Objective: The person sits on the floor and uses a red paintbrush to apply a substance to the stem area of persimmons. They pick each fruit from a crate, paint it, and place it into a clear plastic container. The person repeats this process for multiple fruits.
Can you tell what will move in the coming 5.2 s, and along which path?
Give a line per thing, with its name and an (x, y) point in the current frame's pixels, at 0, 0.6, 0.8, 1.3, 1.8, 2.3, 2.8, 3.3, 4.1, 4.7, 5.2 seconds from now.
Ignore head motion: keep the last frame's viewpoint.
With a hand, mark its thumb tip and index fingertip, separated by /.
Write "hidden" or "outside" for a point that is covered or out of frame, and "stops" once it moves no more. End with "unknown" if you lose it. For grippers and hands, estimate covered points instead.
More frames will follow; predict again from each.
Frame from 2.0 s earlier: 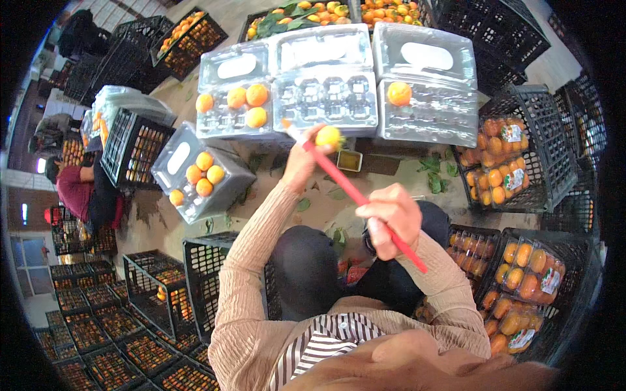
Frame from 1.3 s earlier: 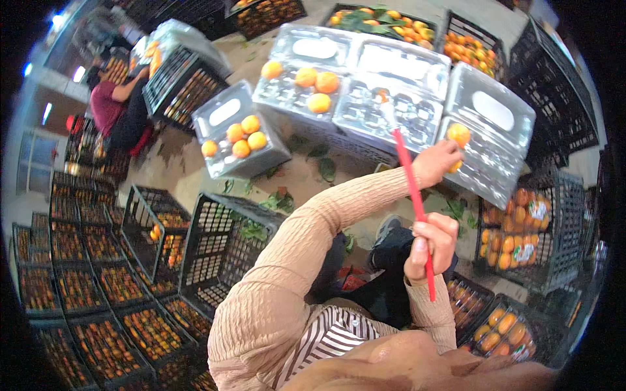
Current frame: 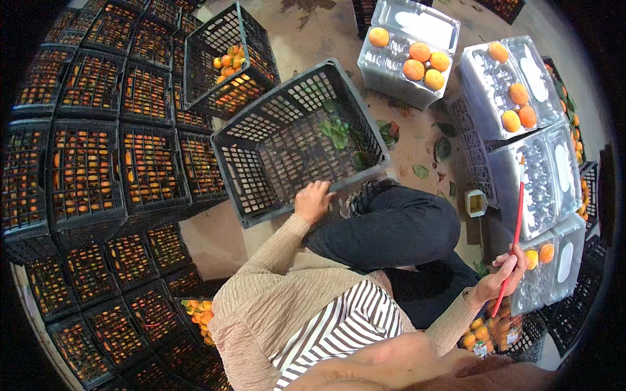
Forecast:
red paintbrush: (515, 239) (510, 233) (506, 229) (510, 228) (475, 183) (443, 162) (389, 131) (380, 122) outside (288, 27) (285, 241)
empty black crate with leaves: (298, 142) (286, 125) (287, 125) (291, 123) (288, 135) (288, 143) (290, 139) (293, 141) (170, 28) (173, 49) (173, 49)
left hand: (332, 193)/(327, 183) (231, 164)/(216, 167) (227, 170)/(223, 171) (238, 153)/(231, 150) (290, 168)/(293, 175) (295, 175)/(297, 179) (295, 195)/(297, 203) (304, 193)/(302, 192) (150, 64)/(161, 79) (278, 139)/(277, 145) (273, 221)/(275, 215)
right hand: (513, 259)/(515, 246) (510, 252)/(511, 239) (507, 247)/(507, 235) (507, 245)/(509, 232) (479, 210)/(479, 199) (444, 167)/(443, 162) (360, 126)/(371, 121) (374, 133)/(380, 133) outside (260, 35)/(266, 42) (230, 263)/(233, 263)

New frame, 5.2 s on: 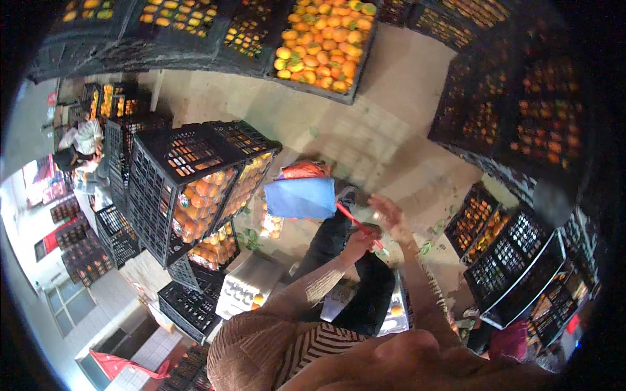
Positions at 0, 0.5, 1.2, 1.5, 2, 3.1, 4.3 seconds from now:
red paintbrush: (360, 227) (322, 241) (339, 241) (328, 239) (328, 256) (319, 192) (360, 233)
black crate full of persimmons: (325, 41) (321, 49) (347, 65) (378, 103) (384, 137) (387, 194) (387, 208)
left hand: (374, 237)/(377, 236) (325, 239)/(332, 232) (339, 240)/(345, 233) (326, 238)/(333, 231) (328, 255)/(336, 248) (327, 197)/(331, 192) (360, 242)/(360, 237)
right hand: (374, 212)/(374, 197) (327, 101)/(319, 84) (361, 110)/(352, 102) (403, 165)/(397, 156) (402, 197)/(399, 184) (375, 251)/(375, 243) (375, 245)/(378, 241)

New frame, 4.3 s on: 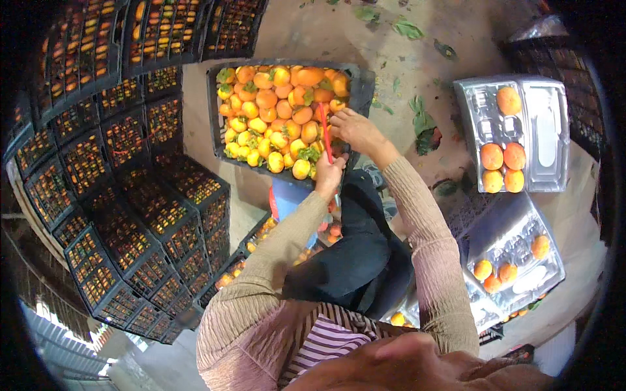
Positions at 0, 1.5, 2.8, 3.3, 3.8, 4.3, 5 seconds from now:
red paintbrush: (330, 154) (424, 256) (412, 270) (365, 289) (363, 288) (375, 288) (387, 287)
black crate full of persimmons: (284, 119) (292, 107) stops
yellow-orange persimmon: hidden hidden (350, 148) (382, 193) (384, 210) (429, 136) (514, 131)
left hand: (347, 156)/(342, 154) (288, 77)/(273, 64) (353, 119)/(371, 136) (387, 169)/(407, 181) (390, 187)/(403, 203) (429, 140)/(442, 113) (507, 125)/(526, 124)
right hand: (347, 134)/(337, 130) (428, 285)/(430, 263) (415, 272)/(418, 267) (358, 300)/(366, 292) (360, 287)/(364, 282) (372, 288)/(378, 284) (386, 287)/(392, 283)

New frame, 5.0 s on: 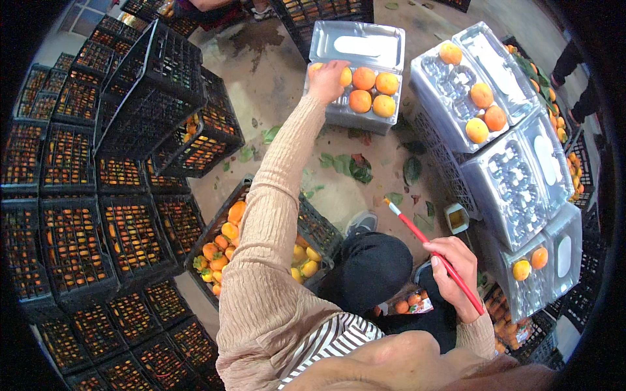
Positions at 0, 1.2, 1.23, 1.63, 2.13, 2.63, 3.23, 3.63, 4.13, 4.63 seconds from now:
red paintbrush: (435, 254) (371, 72) (372, 71) (425, 142) (430, 251) (438, 272) (432, 265) (436, 267) (449, 279) (451, 277)
orange persimmon: hidden hidden hidden hidden (266, 218) (237, 230) (232, 238) (328, 216) (377, 231) (320, 156)
yellow persimmon: hidden hidden hidden hidden hidden hidden (236, 227) (332, 185) (390, 198) (323, 126)
left hand: (347, 83)/(346, 64) (343, 87)/(347, 65) (342, 87)/(347, 64) (230, 162)/(221, 155) (281, 221)/(269, 211) (224, 232)/(230, 224) (251, 237)/(230, 216) (317, 186)/(342, 175) (377, 187)/(404, 204) (328, 134)/(322, 119)
right hand: (437, 256)/(432, 244) (371, 88)/(367, 72) (372, 88)/(368, 72) (422, 159)/(416, 148) (424, 269)/(423, 256) (432, 287)/(428, 272) (438, 275)/(428, 254) (439, 278)/(434, 263) (446, 279)/(442, 268) (451, 276)/(447, 267)

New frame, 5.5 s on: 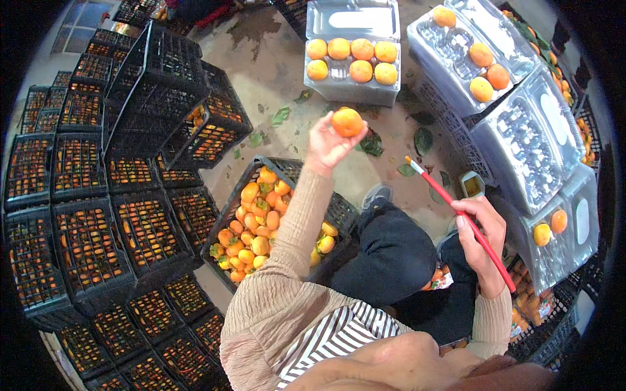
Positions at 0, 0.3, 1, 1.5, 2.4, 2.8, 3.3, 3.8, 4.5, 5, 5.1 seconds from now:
red paintbrush: (464, 217) (462, 220) (453, 233) (460, 228) (466, 221) (485, 217) (483, 223) (481, 223) (473, 215) (472, 183) (465, 179)
orange persimmon: (346, 122) (369, 150) (386, 171) (329, 79) (338, 70) (338, 70) (338, 70) (338, 70) (338, 70) (334, 63) (333, 61)
left hand: (326, 111)/(348, 110) (349, 133)/(374, 135) (368, 145)/(398, 150) (338, 89)/(324, 67) (311, 34)/(298, 26) (308, 33)/(307, 27) (298, 70)/(292, 62) (299, 75)/(298, 76) (332, 77)/(335, 79) (347, 71)/(343, 68) (348, 70)/(342, 66)
right hand: (462, 219)/(459, 206) (460, 221)/(458, 210) (448, 232)/(444, 224) (459, 229)/(456, 220) (464, 223)/(462, 212) (484, 221)/(482, 211) (482, 225)/(480, 216) (479, 226)/(477, 216) (468, 207)/(464, 206) (472, 179)/(463, 173) (466, 172)/(458, 165)

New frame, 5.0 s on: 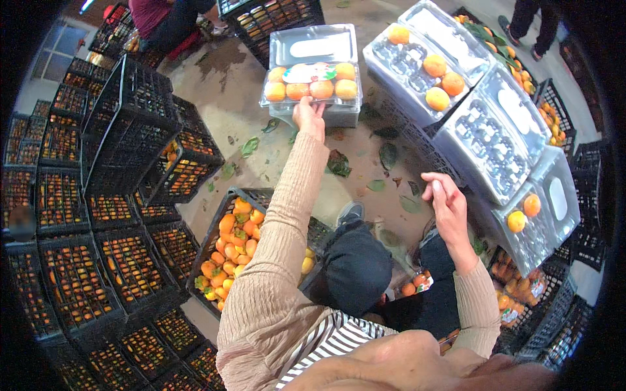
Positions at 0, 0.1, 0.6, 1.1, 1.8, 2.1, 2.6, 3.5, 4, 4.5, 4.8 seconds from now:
red paintbrush: (435, 188) (428, 185) (425, 170) (473, 255) (498, 329) (473, 324) (481, 316) (490, 312) (503, 298) (503, 242) (464, 208)
clear plastic clamshell container with persimmons: (310, 82) (310, 82) (361, 101) (451, 100) (524, 285) (515, 299) (511, 307) (508, 313) (508, 313) hidden hidden
left hand: (310, 97)/(306, 95) (311, 96)/(305, 93) (335, 131)/(330, 115) (361, 119)/(358, 87) (525, 283)/(527, 265) (508, 301)/(519, 281) (483, 247)/(484, 240) (481, 243)/(482, 236) (428, 167)/(437, 150) (219, 205)/(221, 198) (216, 214)/(216, 210)
right hand: (435, 184)/(425, 180) (427, 179)/(420, 173) (402, 168)/(405, 162) (498, 198)/(512, 152) (501, 324)/(505, 303) (490, 325)/(489, 317) (501, 312)/(498, 312) (495, 303)/(495, 305) (517, 289)/(514, 275) (516, 247)/(499, 221) (481, 206)/(463, 200)

